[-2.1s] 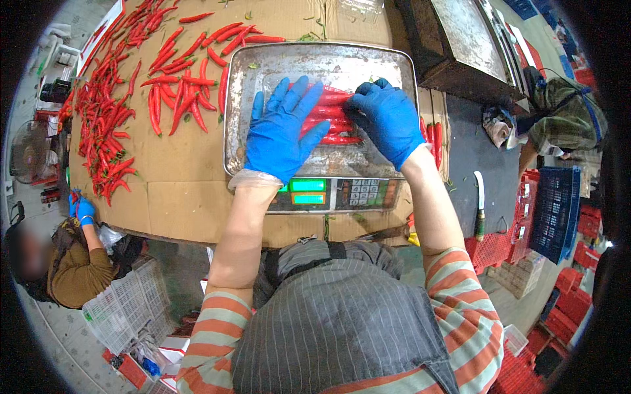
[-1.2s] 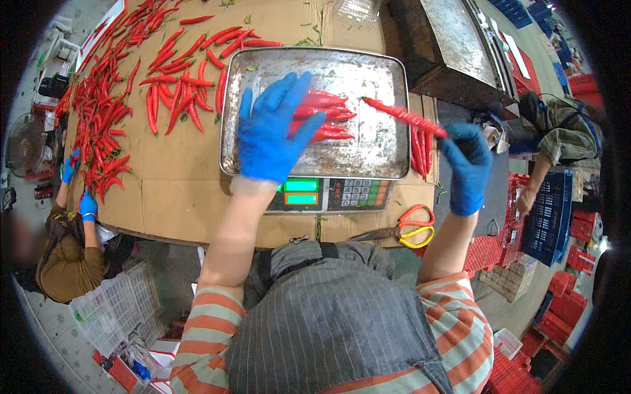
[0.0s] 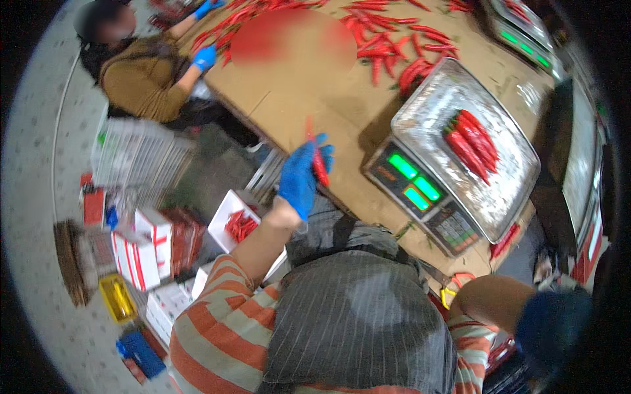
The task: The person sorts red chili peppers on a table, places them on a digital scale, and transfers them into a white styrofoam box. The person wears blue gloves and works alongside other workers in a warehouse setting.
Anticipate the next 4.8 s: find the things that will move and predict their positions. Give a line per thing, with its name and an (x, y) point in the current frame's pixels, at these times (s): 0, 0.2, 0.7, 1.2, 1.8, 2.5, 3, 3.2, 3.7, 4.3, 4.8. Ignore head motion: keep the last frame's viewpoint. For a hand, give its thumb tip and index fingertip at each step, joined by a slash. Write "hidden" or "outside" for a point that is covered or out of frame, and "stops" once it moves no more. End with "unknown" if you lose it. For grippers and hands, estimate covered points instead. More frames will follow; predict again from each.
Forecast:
long red chili pepper: (319, 164) (245, 224) hidden hidden hidden hidden hidden hidden hidden hidden hidden
long red chili pepper: hidden hidden hidden hidden hidden (407, 128) (409, 143) (410, 148) (407, 143) (475, 139) (473, 143)
left hand: (308, 145)/(320, 139) (229, 204)/(240, 202) (233, 192)/(223, 191) (359, 78)/(353, 61) (390, 52)/(397, 43) (389, 106)/(386, 77) (382, 125)/(391, 105) (383, 131)/(393, 117) (433, 171)/(416, 119) (339, 95)/(345, 85) (329, 94)/(337, 85)

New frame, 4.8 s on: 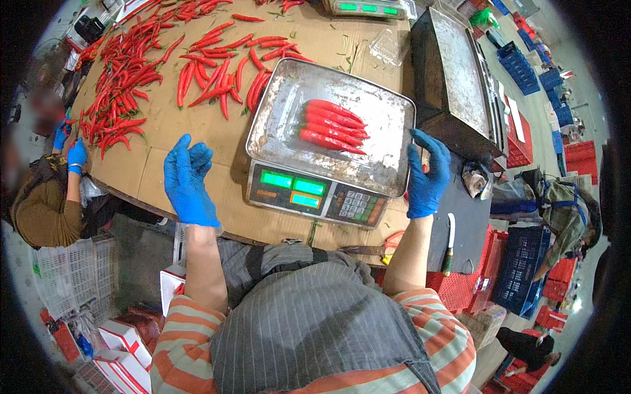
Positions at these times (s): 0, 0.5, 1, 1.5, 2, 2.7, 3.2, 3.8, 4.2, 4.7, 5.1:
clear plastic tray of red chilies: (333, 127) (333, 127) (335, 128) (330, 135) (309, 165) (370, 143) (475, 82) (465, 71) (475, 74) hidden hidden
long red chili pepper: (334, 125) (334, 125) (335, 127) (328, 136) (300, 165) (364, 142) (470, 81) hidden hidden hidden hidden
left hand: (183, 151)/(188, 138) (208, 135)/(213, 124) (298, 139)/(288, 107) (301, 147)/(288, 104) (266, 183)/(249, 128) (333, 160)/(306, 95) (190, 187)/(194, 175) (184, 205)/(185, 196) (206, 182)/(197, 175) (226, 174)/(223, 174) (216, 163)/(215, 164)
right hand: (409, 150)/(416, 135) (411, 166)/(415, 154) (387, 160)/(392, 149) (371, 158)/(375, 158) (348, 196)/(353, 193) (406, 186)/(403, 190) (478, 112)/(476, 114) (470, 88)/(467, 89) (447, 77)/(453, 70) (257, 56)/(248, 39) (176, 160)/(161, 144)

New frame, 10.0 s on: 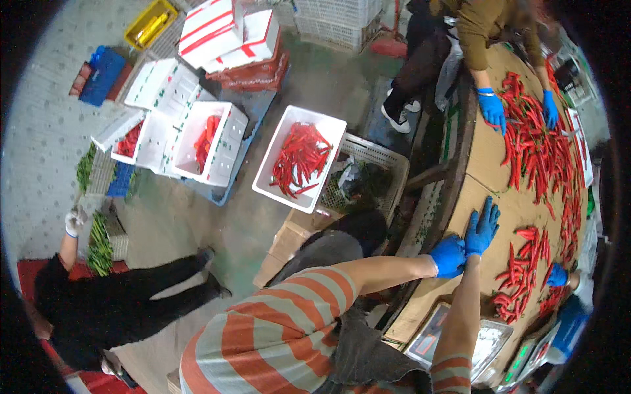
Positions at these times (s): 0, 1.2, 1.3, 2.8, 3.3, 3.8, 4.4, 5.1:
left hand: (464, 265)/(464, 261) (179, 261)/(183, 266) (179, 262)/(183, 268) (197, 269)/(203, 276) (181, 224)/(181, 225) (235, 190)/(235, 187) (350, 228)/(353, 228) (459, 256)/(478, 247)
right hand: (475, 213)/(490, 199) (271, 101)/(275, 86) (265, 97)/(269, 83) (255, 105)/(257, 97) (283, 301)/(290, 301) (276, 298)/(280, 296) (349, 326)/(366, 323) (397, 339)/(410, 341)

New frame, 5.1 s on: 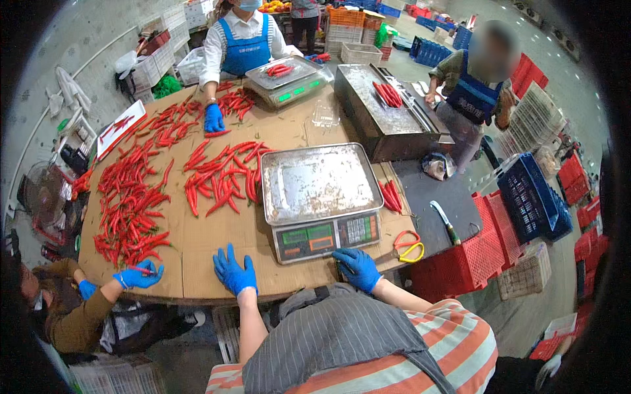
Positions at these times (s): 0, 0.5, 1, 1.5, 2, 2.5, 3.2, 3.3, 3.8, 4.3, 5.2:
empty clear plastic tray: (326, 112) (326, 112) (328, 117) (323, 110) (360, 135) (320, 185) stops
left hand: (247, 259)/(230, 247) (245, 261)/(231, 249) (241, 267)/(232, 255) (240, 264)/(231, 253) (238, 262)/(231, 253) (236, 260)/(232, 255) (234, 258)/(232, 254) (234, 258)/(231, 253) (232, 259)/(230, 254) (233, 257)/(229, 252) (254, 191)/(256, 179)
right hand: (342, 265)/(335, 254) (337, 148)/(336, 135) (335, 130)/(336, 129) (326, 118)/(324, 120) (345, 162)/(353, 164) (331, 185)/(335, 181) (369, 171)/(373, 167) (367, 173)/(372, 167) (356, 186)/(362, 175) (336, 224)/(332, 212) (310, 253)/(301, 244)

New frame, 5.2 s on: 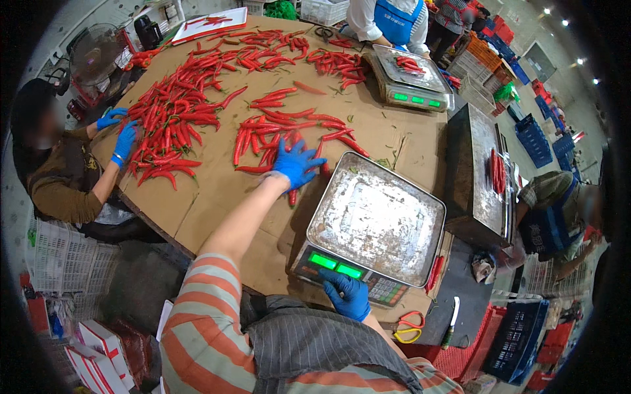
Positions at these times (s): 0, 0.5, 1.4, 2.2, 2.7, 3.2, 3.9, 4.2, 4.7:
thick red chili pepper with green stem: hidden hidden (278, 162) (298, 241) (297, 240) (301, 247) (316, 256) (378, 234) (373, 243)
small pile of red chili peppers: (283, 138) (276, 139) (262, 142) stops
left hand: (312, 174)/(321, 162) (325, 152)/(331, 138) (272, 173)/(274, 158) (292, 245)/(285, 208) (275, 228)/(275, 203) (293, 246)/(280, 216) (315, 264)/(304, 226) (245, 218)/(237, 198) (236, 218)/(231, 204)
right hand: (326, 285)/(324, 272) (318, 286)/(315, 271) (308, 297)/(305, 285) (327, 268)/(317, 266) (337, 277)/(320, 274) (317, 283)/(323, 264) (325, 280)/(330, 263) (389, 248)/(393, 237) (400, 247)/(403, 234)

